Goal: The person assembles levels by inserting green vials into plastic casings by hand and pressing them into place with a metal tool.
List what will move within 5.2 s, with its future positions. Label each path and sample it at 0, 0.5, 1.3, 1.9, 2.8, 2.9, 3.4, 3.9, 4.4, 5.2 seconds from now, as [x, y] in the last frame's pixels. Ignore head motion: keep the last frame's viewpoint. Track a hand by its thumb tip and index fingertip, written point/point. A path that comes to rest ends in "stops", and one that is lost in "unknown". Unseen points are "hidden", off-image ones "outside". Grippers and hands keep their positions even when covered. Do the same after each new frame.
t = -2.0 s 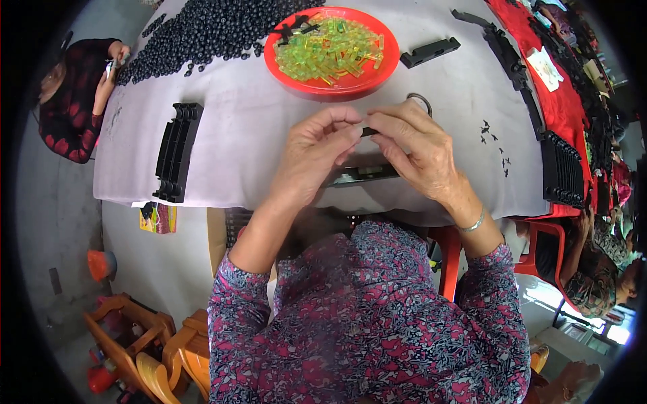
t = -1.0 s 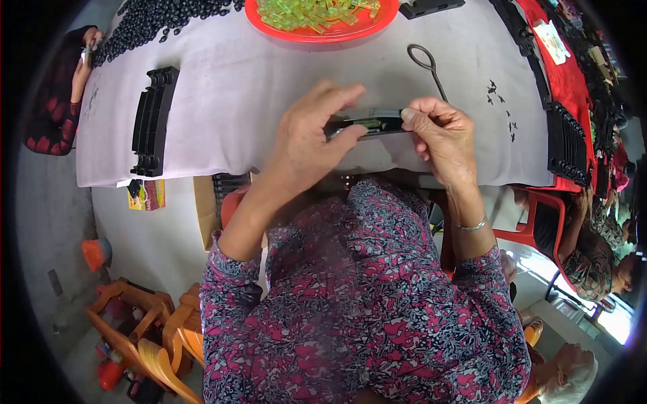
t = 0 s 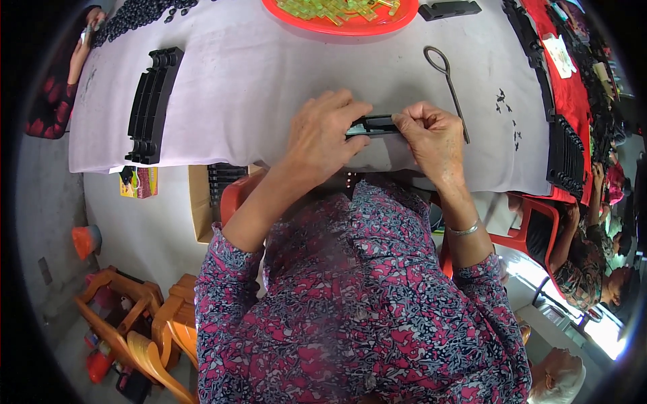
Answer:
black plastic level casing: [374, 125] [381, 125] [384, 126] [373, 125] [377, 125] [379, 125] [390, 119] [392, 118] stops
small black plastic clip: [380, 120] [384, 122] [381, 123] [379, 124] [388, 123] [389, 124] [401, 120] [395, 122] stops
left hand: [362, 139]/[364, 111] [371, 123]/[367, 113] [365, 123]/[364, 115] [354, 126]/[370, 116] [377, 132]/[376, 125] [380, 130]/[376, 122] [378, 127]/[372, 121] [379, 125]/[373, 117] [385, 125]/[384, 112] [385, 125]/[388, 112]
right hand: [399, 117]/[401, 127] [399, 118]/[403, 127] [396, 122]/[401, 128] [394, 117]/[403, 129] [403, 116]/[404, 122] [404, 114]/[402, 121] [400, 133]/[408, 118] [388, 138]/[399, 119] [389, 137]/[399, 120] [385, 141]/[397, 122]

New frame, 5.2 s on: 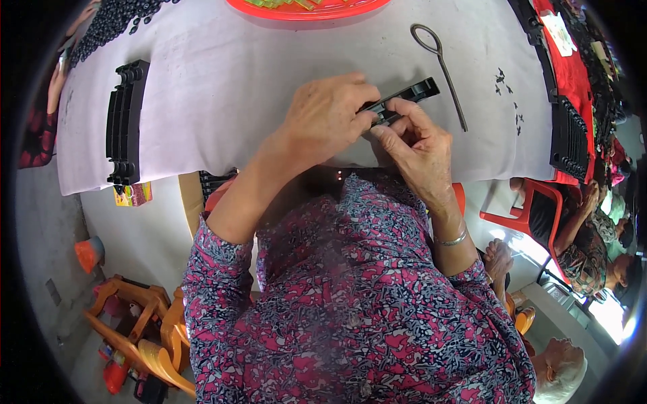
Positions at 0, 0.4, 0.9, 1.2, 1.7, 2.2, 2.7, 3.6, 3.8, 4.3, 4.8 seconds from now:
black plastic level casing: [378, 111] [375, 112] [364, 119] [358, 120] [358, 122] [357, 121] [356, 121] [350, 114] [353, 116] [374, 109] [379, 108]
small black plastic clip: [382, 109] [376, 112] [368, 116] [363, 115] [361, 115] [359, 113] [357, 116] hidden hidden hidden hidden
left hand: [371, 116]/[373, 101] [366, 110]/[369, 98] [350, 113]/[356, 97] [339, 128]/[341, 112] [345, 122]/[350, 107] [341, 117]/[348, 106] [344, 116]/[349, 105] [334, 113]/[339, 100] [340, 115]/[347, 101] [359, 114]/[360, 102] [367, 112]/[366, 105]
right hand: [373, 133]/[385, 111] [379, 135]/[380, 105] [382, 137]/[381, 108] [375, 124]/[382, 113] [376, 109]/[384, 109] [375, 105]/[378, 102] [375, 108]/[370, 105] [367, 102]/[369, 97] [370, 103]/[371, 98] [430, 61]/[439, 64] [438, 67]/[444, 72]

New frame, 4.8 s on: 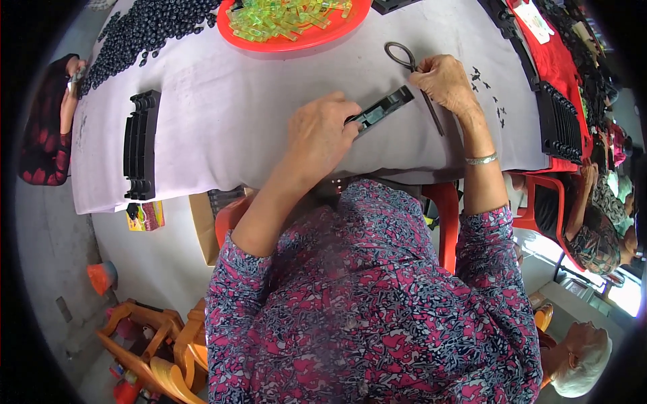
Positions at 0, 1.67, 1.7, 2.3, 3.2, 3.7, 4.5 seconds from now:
black plastic level casing: [364, 120] [370, 124] [370, 124] [372, 125] [368, 130] [367, 125] [341, 118]
metal rod tool with loop handle: [421, 83] [427, 86] [427, 86] [417, 86] [436, 83] [428, 82] [478, 100]
left hand: [353, 125]/[352, 119] [363, 126]/[361, 117] [364, 126]/[361, 118] [365, 125]/[369, 116] [359, 131]/[358, 122] [358, 128]/[355, 120] [320, 141]/[353, 128]
right hand: [417, 76]/[424, 80] [438, 56]/[423, 93] [436, 55]/[422, 95] [397, 58]/[410, 100] [439, 55]/[432, 94] [434, 54]/[425, 92] [499, 72]/[486, 104]

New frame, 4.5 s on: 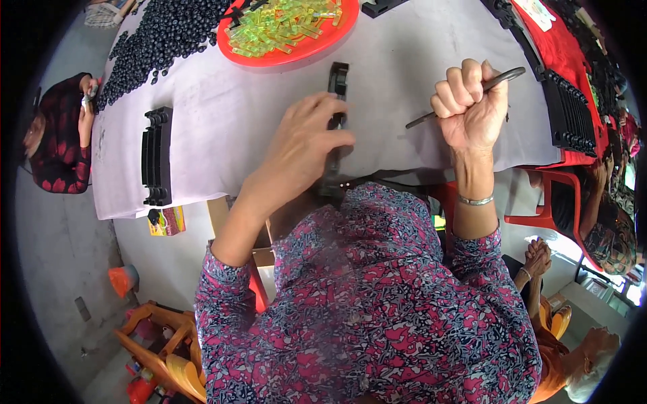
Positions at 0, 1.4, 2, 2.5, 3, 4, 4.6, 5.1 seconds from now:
black plastic level casing: [337, 123] [359, 138] [362, 137] [358, 139] [358, 138] [331, 139] [347, 127] [331, 135]
metal rod tool with loop handle: [470, 94] [432, 97] [433, 98] [433, 100] [430, 98] [420, 87] [410, 69] [425, 54]
left hand: [318, 147]/[348, 132] [346, 153]/[355, 139] [342, 154]/[353, 141] [341, 155]/[351, 142] [341, 155]/[351, 140] [332, 150]/[338, 135] [333, 142]/[337, 126] [314, 151]/[312, 135]
right hand: [489, 62]/[479, 97] [444, 66]/[432, 106] [441, 66]/[432, 106] [440, 72]/[431, 109] [441, 69]/[432, 103] [445, 61]/[413, 91] [387, 51]/[391, 63] [378, 103]/[387, 95]

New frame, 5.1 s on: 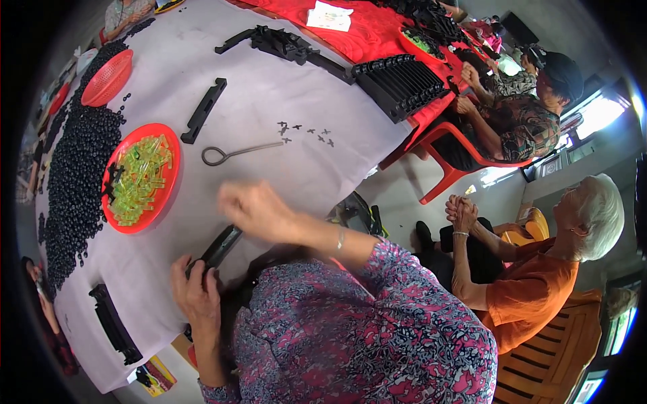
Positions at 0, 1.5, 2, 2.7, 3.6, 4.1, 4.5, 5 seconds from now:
black plastic level casing: [212, 255] [212, 254] [214, 252] [170, 263] [118, 306] stops
black plastic level casing: [204, 110] [204, 110] [204, 110] [204, 110] [204, 110] [210, 106] [224, 102] [236, 213]
left hand: [208, 273]/[199, 263] [213, 268]/[206, 261] [217, 265]/[210, 257] [176, 287]/[169, 290] [128, 323]/[124, 326] [131, 314]/[117, 312] [160, 295]/[148, 290] [200, 247]/[169, 220]
right hand: [222, 215]/[226, 204] [216, 254]/[224, 245] [224, 249]/[231, 240] [261, 185]/[263, 189] [253, 189]/[257, 189] [194, 136]/[188, 128] [217, 113]/[221, 101] [279, 178]/[267, 163]

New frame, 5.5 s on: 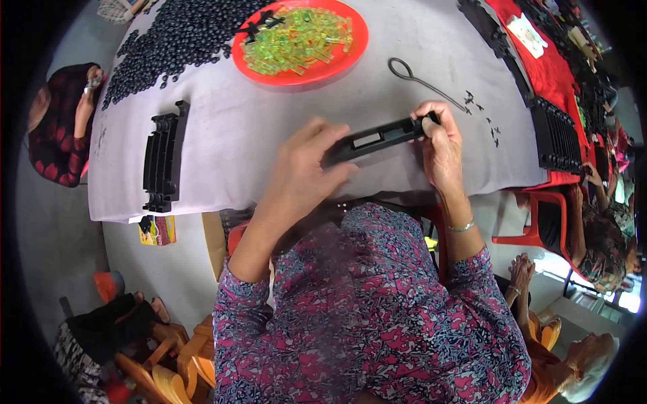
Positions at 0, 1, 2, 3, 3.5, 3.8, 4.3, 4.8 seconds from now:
black plastic level casing: [374, 139] [349, 145] [355, 163] [360, 162] [358, 163] [357, 163] [344, 165] [344, 165]
green vial: hidden [314, 49] [365, 159] [363, 156] [360, 158] [360, 159] stops
left hand: [351, 168]/[347, 131] [337, 160]/[337, 137] [346, 178]/[344, 151] [357, 164]/[360, 151] [352, 161]/[357, 149] [352, 160]/[356, 149] [335, 178]/[336, 151] [334, 180]/[333, 157]
right hand: [424, 122]/[418, 112] [311, 56]/[312, 46] [381, 160]/[380, 152] [370, 159]/[372, 156] [376, 169]/[372, 158] [373, 173]/[368, 161] [360, 178]/[352, 165] [367, 172]/[365, 165]

